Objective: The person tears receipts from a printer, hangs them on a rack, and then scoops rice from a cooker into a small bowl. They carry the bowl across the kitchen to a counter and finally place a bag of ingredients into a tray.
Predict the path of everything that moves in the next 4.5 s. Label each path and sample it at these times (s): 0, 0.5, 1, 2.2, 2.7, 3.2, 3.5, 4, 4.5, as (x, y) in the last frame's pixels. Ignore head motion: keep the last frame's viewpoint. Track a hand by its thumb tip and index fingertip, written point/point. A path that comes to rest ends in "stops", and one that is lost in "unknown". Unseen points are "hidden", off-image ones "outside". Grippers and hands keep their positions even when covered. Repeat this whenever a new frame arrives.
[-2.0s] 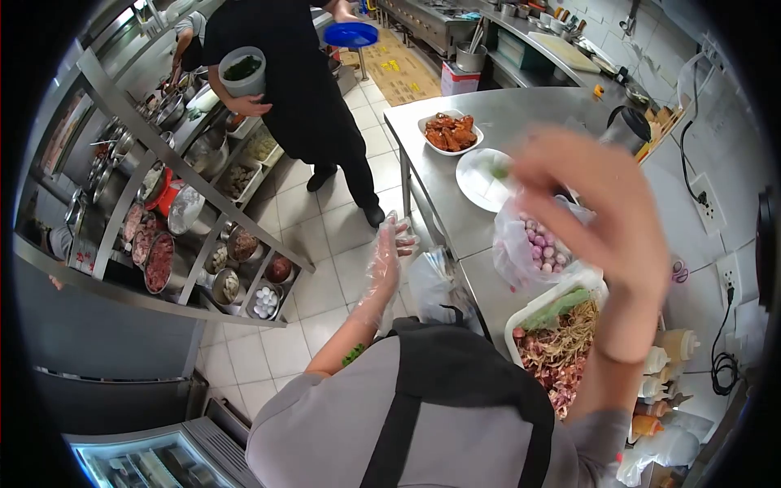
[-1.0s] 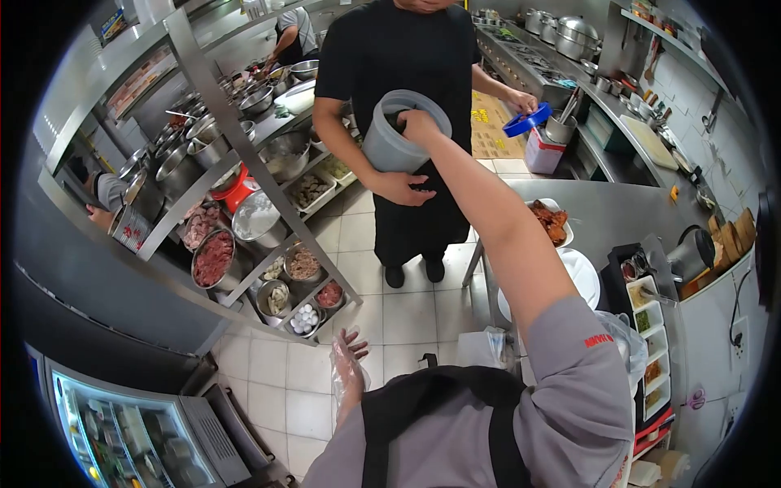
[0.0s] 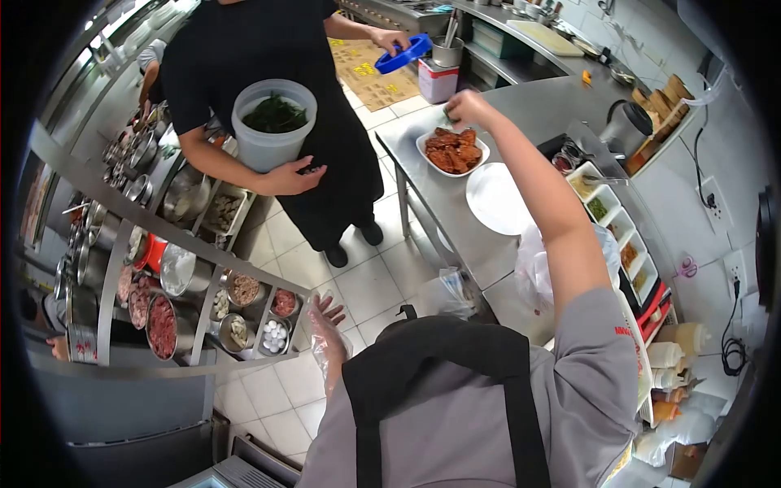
white bowl of glazed chicken: (453, 150) (453, 150) (453, 150) (458, 143) (623, 220) (634, 479) outside (661, 461) (670, 460)
pinch of green herb garnish: (449, 118) (453, 138) (454, 142) (456, 137) (617, 191) (640, 480) outside (665, 459) (674, 459)
left hand: (308, 310)/(315, 295) (333, 276)/(339, 263) (337, 270)/(343, 259) (360, 237)/(368, 228) (445, 214)/(461, 199) (594, 363)/(602, 324) (619, 435)/(627, 391) (623, 483)/(628, 445) outside/(620, 486)
right hand: (447, 120)/(445, 114) (455, 135)/(448, 128) (449, 126)/(447, 122) (486, 146)/(484, 145) (649, 237)/(645, 244) outside outside (656, 478)/(655, 485) (672, 431)/(679, 424)

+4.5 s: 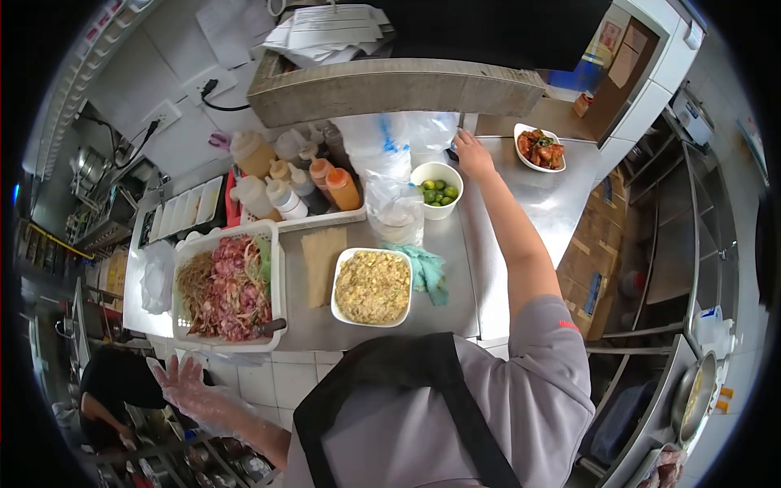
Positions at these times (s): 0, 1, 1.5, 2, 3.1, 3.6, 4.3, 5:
white bowl of fried rice: (372, 288) (397, 305) (547, 226) (549, 196) stops
left hand: (166, 398)/(157, 368) (229, 369)/(242, 327) (329, 351)/(331, 299) (389, 348)/(375, 306) (384, 422)/(349, 385) (362, 423)/(360, 386) (314, 414)/(303, 369) (267, 428)/(257, 387)
right hand: (460, 151)/(456, 136) (430, 332)/(444, 308) (567, 252)/(564, 236) (580, 192)/(583, 187) unknown

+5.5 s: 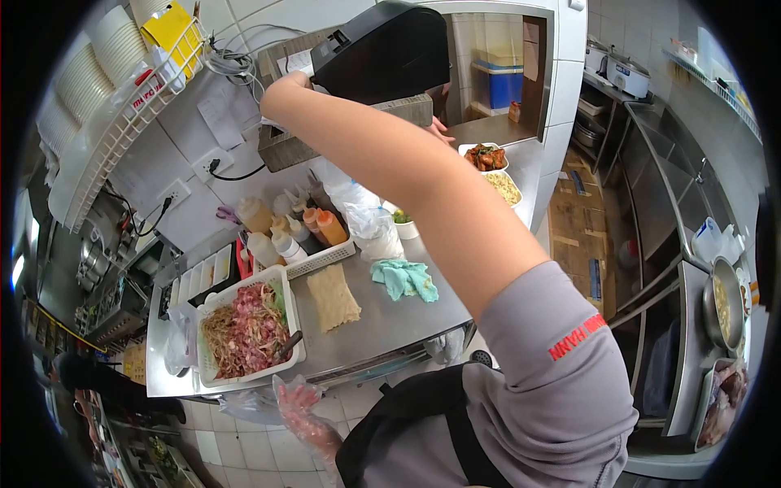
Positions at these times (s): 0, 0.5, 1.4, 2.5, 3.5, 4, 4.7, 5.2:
left hand: (288, 415)/(283, 387) (327, 377)/(315, 354) (445, 363)/(409, 372) (442, 311)/(408, 318) (406, 355)/(382, 359) (456, 307)/(415, 314) (451, 283)/(429, 254) (229, 361)/(207, 346)
right hand: (284, 118)/(284, 114) outside outside outside outside outside (461, 240)/(440, 210) (346, 322)/(320, 287)

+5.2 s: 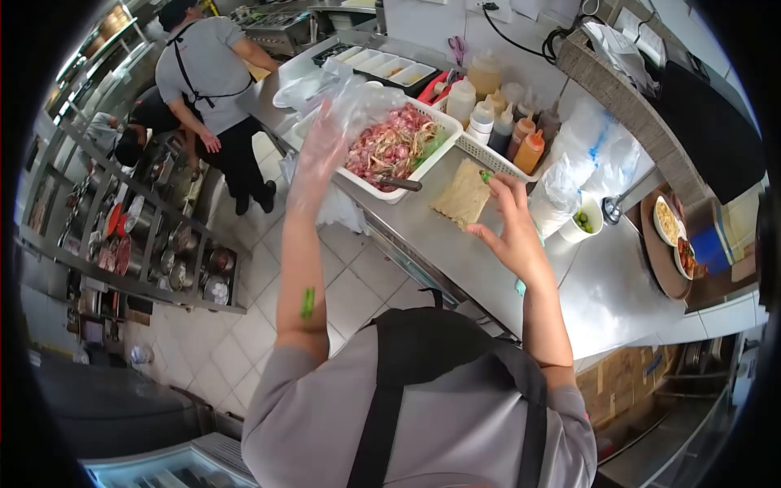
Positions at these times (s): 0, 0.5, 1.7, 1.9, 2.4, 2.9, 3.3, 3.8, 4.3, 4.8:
left hand: (350, 141)/(342, 110) (394, 119)/(391, 120) (433, 144)/(436, 136) (409, 153)/(418, 143) (590, 319)/(596, 317) (673, 445)/(669, 447) unknown
right hand: (476, 232)/(493, 184) (545, 309)/(575, 289) (414, 112)/(431, 103) (409, 116)/(427, 108) (616, 308)/(619, 287) (659, 458)/(670, 444) (700, 433)/(704, 423) unknown

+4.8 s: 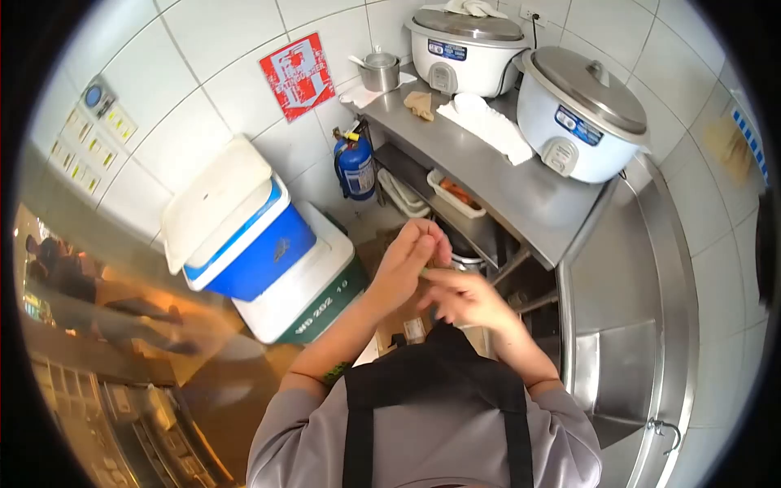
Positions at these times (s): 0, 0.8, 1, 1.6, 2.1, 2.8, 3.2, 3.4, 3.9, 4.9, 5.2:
white rice paddle: (358, 61) (353, 43) (352, 39) (382, 28) (391, 35) (376, 21) (384, 27) (384, 30) (422, 5) (591, 45) (637, 117)
small metal bowl: (381, 60) (381, 60) (381, 60) (381, 60) (381, 60) (376, 60) (379, 57) (378, 47) (376, 52) (391, 44) (442, 59)
steel rice cooker lid: (591, 89) (591, 89) (591, 89) (591, 89) (591, 89) (591, 89) (591, 89) (591, 89) (591, 89) (579, 81) (620, 82)
left hand: (418, 233)/(427, 246) (353, 99)/(357, 102) (348, 81)/(350, 85) (373, 49)/(368, 51) (388, 33)/(385, 29) (366, 58)/(361, 56) (370, 52)/(367, 53) (368, 46)/(364, 46) (362, 51)/(363, 44) (370, 43)/(387, 42) (422, 52)/(436, 52)
right hand: (438, 292)/(425, 288) (350, 58)/(353, 57) (351, 47)/(352, 44) (393, 35)/(399, 34) (406, 54)/(405, 48) (390, 44)/(388, 35) (399, 47)/(398, 39) (400, 53)/(402, 44) (433, 31)/(437, 25) (597, 70)/(604, 71) (650, 71)/(654, 78)

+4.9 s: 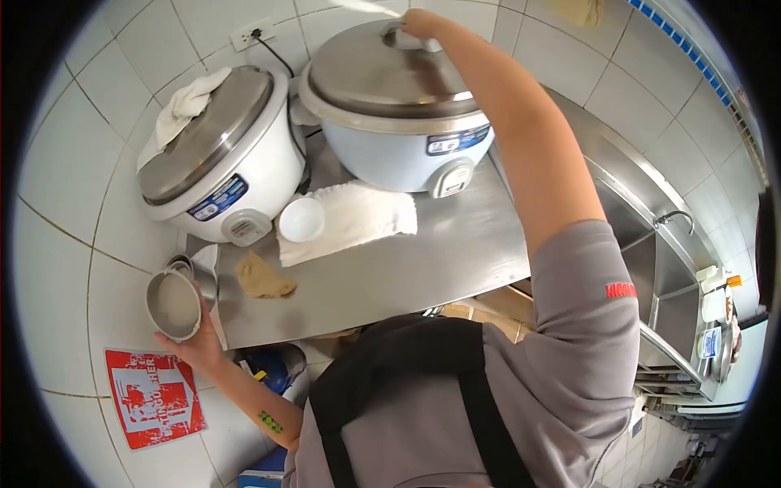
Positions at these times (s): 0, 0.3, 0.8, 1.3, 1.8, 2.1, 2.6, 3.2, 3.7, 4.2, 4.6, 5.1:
white rice paddle: (372, 7) (487, 52) (603, 143) (586, 162) (409, 41) (365, 59) (346, 88) (380, 112) (396, 63) (391, 19) (433, 74) (412, 106)
small metal bowl: (173, 304) (248, 262) (293, 207) (356, 185) (356, 177) (357, 176) (357, 173) (356, 174) (316, 102) (345, 47) (307, 66) (314, 63)
steel rice cooker lid: (393, 68) (454, 32) (584, 177) (566, 196) (564, 184) stops
left hand: (159, 334)/(164, 295) (224, 293)/(223, 249) (257, 225)/(276, 196) (316, 193)/(348, 168) (321, 180)/(348, 162) (324, 177)/(349, 162) (326, 174)/(349, 159) (322, 176)/(345, 161) (277, 101)/(306, 88) (305, 34)/(342, 35) (266, 58)/(305, 54) (274, 55)/(312, 51)
right hand: (400, 33)/(405, 27) outside (603, 158)/(605, 155) (581, 181)/(584, 181) (437, 39)/(430, 38) (381, 55)/(381, 54) (366, 78)/(369, 77) (397, 110)/(408, 108) (420, 54)/(434, 63) (421, 15)/(421, 16) (453, 74)/(451, 73) (424, 103)/(423, 102)

